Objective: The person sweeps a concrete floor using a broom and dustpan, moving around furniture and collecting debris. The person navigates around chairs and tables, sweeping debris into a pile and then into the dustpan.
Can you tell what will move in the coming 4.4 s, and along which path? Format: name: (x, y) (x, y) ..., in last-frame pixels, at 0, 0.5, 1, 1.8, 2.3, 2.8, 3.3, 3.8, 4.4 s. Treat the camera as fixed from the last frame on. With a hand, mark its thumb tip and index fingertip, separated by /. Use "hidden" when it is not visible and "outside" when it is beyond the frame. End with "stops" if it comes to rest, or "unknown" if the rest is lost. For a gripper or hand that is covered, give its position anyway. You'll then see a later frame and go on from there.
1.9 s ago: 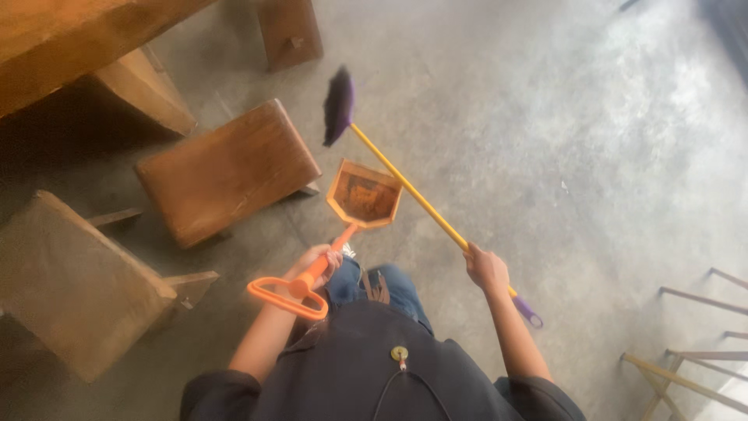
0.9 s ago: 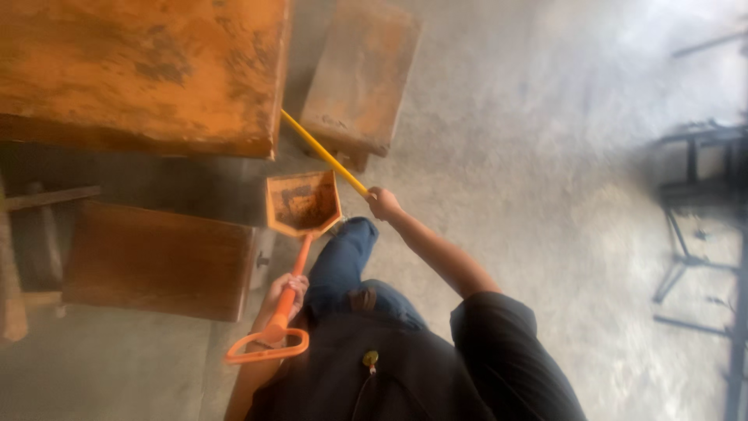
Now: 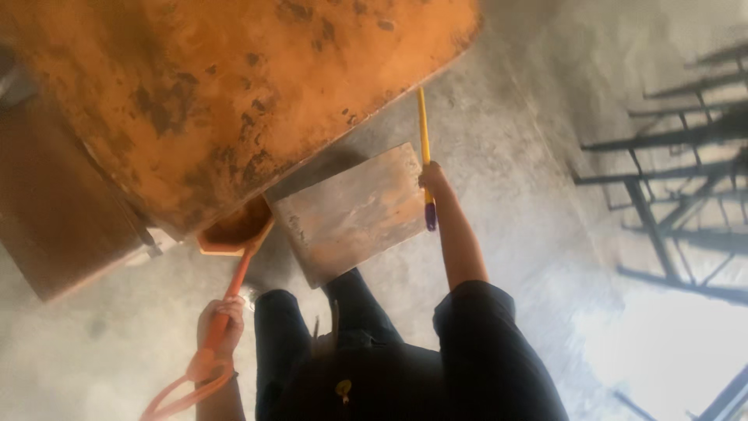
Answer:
broom with yellow handle and purple head: (423, 126) (381, 145) (325, 191) (410, 146) (331, 169) (301, 157) (260, 205) (268, 230) (162, 212)
orange long-handled dustpan: (243, 242) (239, 256) (243, 303) (237, 286) (246, 314) (229, 334) (218, 379) (179, 400) (193, 349)
left hand: (222, 294)/(231, 288) (234, 328)/(243, 319) (250, 352)/(258, 338) (251, 353)/(259, 336) (265, 361)/(270, 345) (261, 382)/(266, 365) (250, 413)/(253, 398) outside/(224, 412) (235, 400)/(237, 389)
right hand: (415, 156)/(413, 158) (383, 173)/(384, 177) (373, 212)/(368, 220) (449, 156)/(448, 163) (402, 166)/(400, 179) (331, 174)/(333, 175) (299, 199)/(309, 202) (336, 229)/(342, 224) (200, 238)/(211, 231)

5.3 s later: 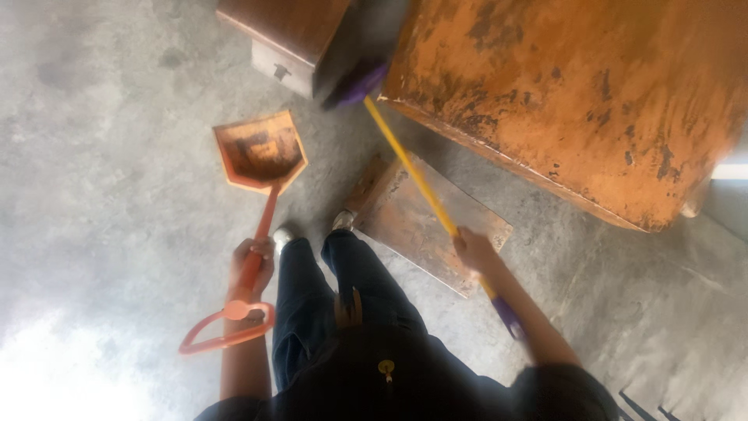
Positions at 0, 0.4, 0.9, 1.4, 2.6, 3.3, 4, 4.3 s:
broom with yellow handle and purple head: (411, 170) (377, 138) (320, 249) (360, 199) (358, 313) (322, 302) (377, 386) (388, 344)
orange long-handled dustpan: (268, 174) (249, 204) (208, 252) (192, 241) (252, 219) (261, 218) (297, 301) (285, 320)
left hand: (259, 239)/(265, 233) (235, 257)/(242, 253) (192, 278)/(213, 271) (166, 292)/(180, 286) (179, 255)/(197, 256) (197, 256)/(209, 255) (235, 345)/(251, 340) (226, 369)/(239, 365)
right hand: (452, 234)/(452, 232) (378, 191)/(385, 196) (346, 305)/(345, 308) (353, 273)/(361, 257) (387, 388)/(391, 384) (348, 380)/(353, 374) outside (360, 390)/(357, 396)

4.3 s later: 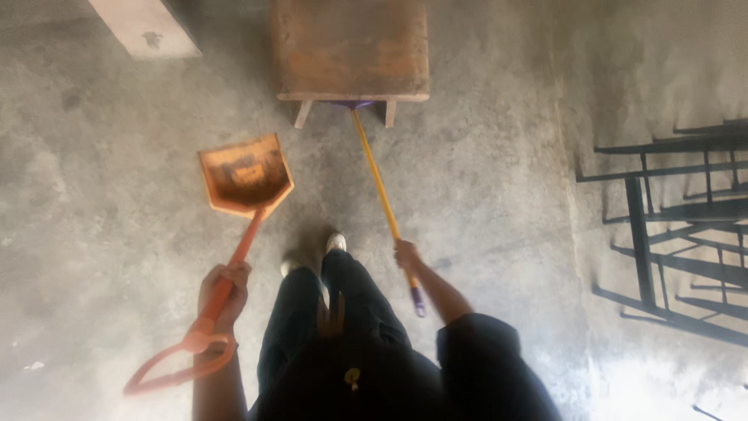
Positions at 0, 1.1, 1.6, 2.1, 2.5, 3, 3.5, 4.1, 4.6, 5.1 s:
broom with yellow handle and purple head: (379, 181) (346, 273) (463, 239) (521, 122) (517, 11) outside outside outside (520, 9) outside
orange long-handled dustpan: (252, 198) (251, 226) (365, 208) (497, 115) (502, 14) outside outside (499, 11) (493, 45) (483, 54)
left hand: (225, 265)/(239, 258) (237, 295)/(245, 292) (348, 247)/(352, 250) (450, 144)/(453, 149) (483, 60)/(485, 66) (475, 25)/(481, 25) (487, 29)/(489, 30) (505, 66)/(508, 66) (509, 89)/(511, 90) (520, 97)/(520, 97)
right hand: (383, 238)/(384, 246) (388, 324)/(390, 335) (474, 313)/(476, 325) (533, 195)/(530, 209) (540, 75)/(541, 91) outside outside (570, 25)/(558, 28) (606, 29)/(593, 25) outside

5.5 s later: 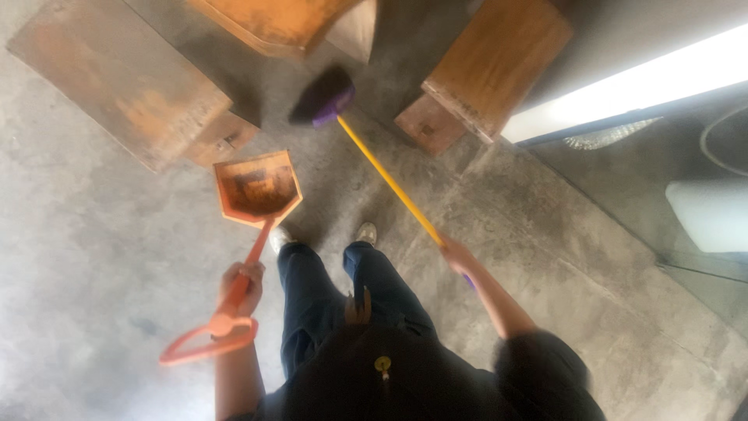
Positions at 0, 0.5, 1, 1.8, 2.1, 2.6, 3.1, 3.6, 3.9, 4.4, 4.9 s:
broom with yellow handle and purple head: (390, 181) (413, 201) (401, 203) (452, 131) (481, 125) (471, 50) outside outside (421, 9) (438, 4) (430, 67)
orange long-handled dustpan: (263, 208) (300, 192) (294, 221) (344, 141) (376, 97) (356, 90) (385, 88) (378, 95) (368, 111) (372, 129) (364, 167)
left hand: (248, 261)/(256, 258) (272, 254)/(282, 248) (273, 274)/(284, 269) (324, 193)/(330, 195) (357, 153)/(362, 153) (357, 161)/(360, 161) (369, 138)/(374, 139) (370, 148)/(376, 149) (369, 167)/(372, 169) (361, 190)/(366, 191) (360, 230)/(363, 228)
right hand: (431, 241)/(429, 223) (466, 271)/(466, 253) (435, 265)/(429, 254) (496, 194)/(497, 186) (552, 163)/(545, 151) (552, 43)/(542, 44) outside (506, 8)/(502, 19) (423, 27)/(420, 24) (453, 46)/(450, 46) (429, 105)/(429, 109)

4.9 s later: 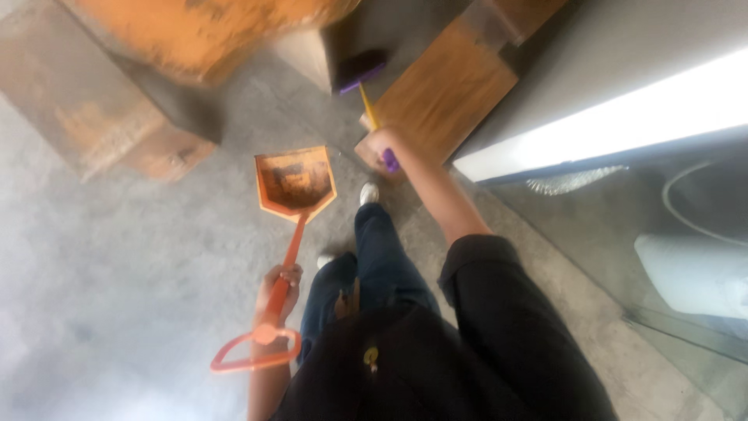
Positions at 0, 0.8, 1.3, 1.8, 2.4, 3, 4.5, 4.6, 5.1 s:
broom with yellow handle and purple head: (369, 111) (374, 202) (362, 187) (371, 183) (382, 205) (368, 220) (256, 220) (255, 219) (413, 229)
orange long-handled dustpan: (299, 203) (253, 236) (264, 239) (273, 232) (273, 226) (243, 247) (222, 344) (208, 345) (229, 314)
small white scrap of litter: hidden (330, 158) (330, 158) (330, 158) (330, 158) hidden (152, 248) (143, 249) (175, 211)
left hand: (286, 268)/(292, 266) (265, 289)/(268, 287) (260, 299)/(268, 292) (267, 288)/(277, 281) (265, 290)/(276, 281) (255, 319)/(263, 303) (255, 377)/(257, 359) (246, 384)/(248, 370) (258, 377)/(262, 356)
right hand: (367, 148)/(368, 152) (433, 227)/(430, 227) (397, 219)/(398, 230) (412, 245)/(415, 241) (419, 259)/(415, 263) (455, 267)/(454, 263) (325, 224)/(326, 212) (330, 225)/(332, 214) (519, 262)/(522, 258)

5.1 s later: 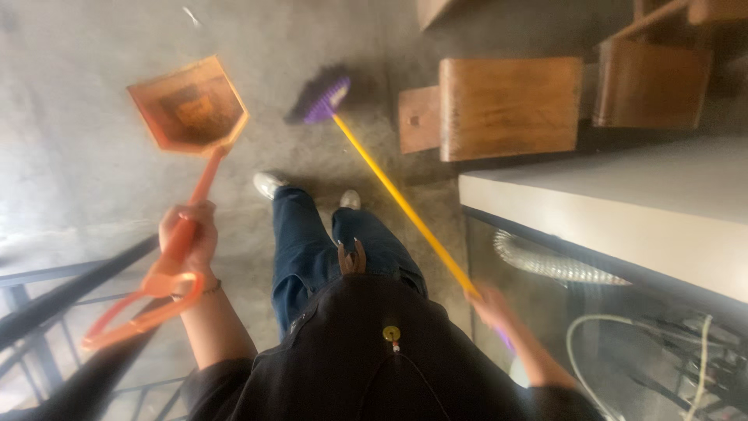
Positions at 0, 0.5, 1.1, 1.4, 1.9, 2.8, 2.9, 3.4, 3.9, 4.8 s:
broom with yellow handle and purple head: (403, 202) (432, 221) (256, 54) outside (244, 92) outside outside outside outside outside
orange long-handled dustpan: (203, 131) (251, 140) (79, 111) outside outside outside outside outside outside outside
small white scrap of litter: (192, 16) (192, 16) (192, 16) outside outside stops
left hand: (186, 207)/(202, 193) (217, 216)/(230, 205) (99, 193)/(110, 183) (11, 180)/(21, 172) outside outside outside outside outside outside
right hand: (465, 290)/(466, 289) (486, 291)/(492, 291) (310, 105)/(322, 111) (185, 25)/(204, 55) (292, 165)/(305, 173) outside outside outside outside outside

